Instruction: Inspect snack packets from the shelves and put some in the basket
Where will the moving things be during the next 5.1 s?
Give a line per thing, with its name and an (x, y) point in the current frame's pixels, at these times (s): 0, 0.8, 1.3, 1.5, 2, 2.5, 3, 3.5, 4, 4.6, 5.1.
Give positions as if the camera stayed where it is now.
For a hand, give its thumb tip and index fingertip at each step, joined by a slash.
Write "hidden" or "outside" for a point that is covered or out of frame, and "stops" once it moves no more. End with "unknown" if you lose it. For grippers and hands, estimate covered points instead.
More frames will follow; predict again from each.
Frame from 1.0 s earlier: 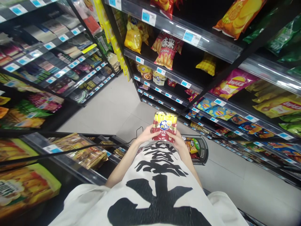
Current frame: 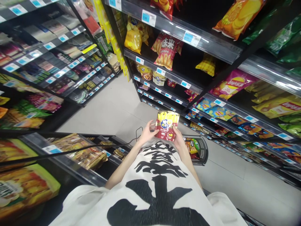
left hand: (159, 130)/(154, 120) (153, 128)/(163, 126) (163, 132)/(160, 124) (163, 132)/(160, 123) (163, 132)/(160, 124) (163, 132)/(160, 124) (163, 131)/(160, 124) (163, 132)/(159, 124) (163, 131)/(160, 123) (160, 129)/(159, 122) (158, 126)/(159, 122)
right hand: (172, 126)/(170, 126) (169, 128)/(168, 122) (167, 130)/(169, 123) (166, 132)/(169, 123) (166, 131)/(170, 123) (166, 131)/(169, 123) (166, 131)/(170, 123) (167, 130)/(169, 123) (166, 130)/(168, 123) (168, 128)/(169, 123) (170, 127)/(169, 123)

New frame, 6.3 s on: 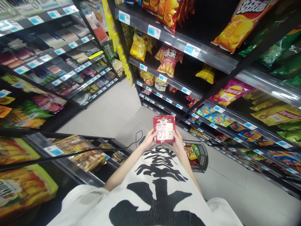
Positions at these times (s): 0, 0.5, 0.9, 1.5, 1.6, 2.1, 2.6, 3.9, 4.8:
left hand: (159, 130)/(160, 128) (159, 130)/(160, 129) (157, 131)/(157, 126) (151, 128)/(161, 129) (151, 130)/(160, 130) (158, 130)/(159, 129) (162, 136)/(159, 130) (158, 134)/(158, 129) (159, 134)/(158, 129)
right hand: (173, 130)/(172, 129) (172, 130)/(172, 129) (172, 131)/(171, 129) (166, 135)/(165, 130) (165, 136)/(165, 130) (166, 133)/(166, 130) (164, 137)/(167, 130) (167, 135)/(169, 128) (168, 134)/(169, 128)

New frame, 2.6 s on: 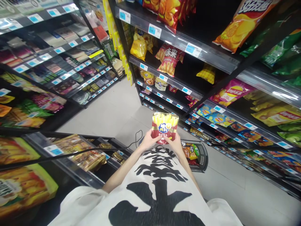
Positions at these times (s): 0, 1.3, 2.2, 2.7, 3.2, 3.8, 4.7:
red and yellow fries snack packet: (165, 129) (164, 128) (163, 127) (163, 127) (163, 127) (163, 126) (162, 141)
left hand: (162, 136)/(160, 129) (159, 134)/(159, 129) (159, 134)/(158, 129) (158, 131)/(159, 129) (158, 131)/(159, 129) (158, 130)/(159, 128) (160, 136)/(164, 136)
right hand: (165, 137)/(168, 130) (168, 135)/(169, 128) (168, 134)/(169, 128) (169, 133)/(169, 128) (168, 133)/(169, 128) (169, 132)/(169, 127) (169, 135)/(167, 129)

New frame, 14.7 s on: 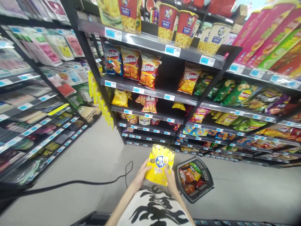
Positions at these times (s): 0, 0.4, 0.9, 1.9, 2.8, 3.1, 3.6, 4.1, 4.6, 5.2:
left hand: (153, 166)/(154, 157) (163, 168)/(162, 158) (158, 162)/(159, 158) (158, 168)/(155, 161) (157, 163)/(156, 159) (157, 164)/(155, 160) (157, 167)/(154, 161) (156, 164)/(154, 161) stops

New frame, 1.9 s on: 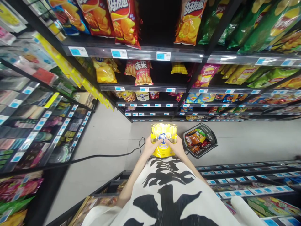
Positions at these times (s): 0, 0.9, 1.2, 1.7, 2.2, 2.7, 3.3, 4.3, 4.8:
left hand: (162, 141)/(159, 135) (160, 137)/(159, 133) (161, 137)/(159, 134) (161, 140)/(158, 135) (160, 137)/(158, 135) stops

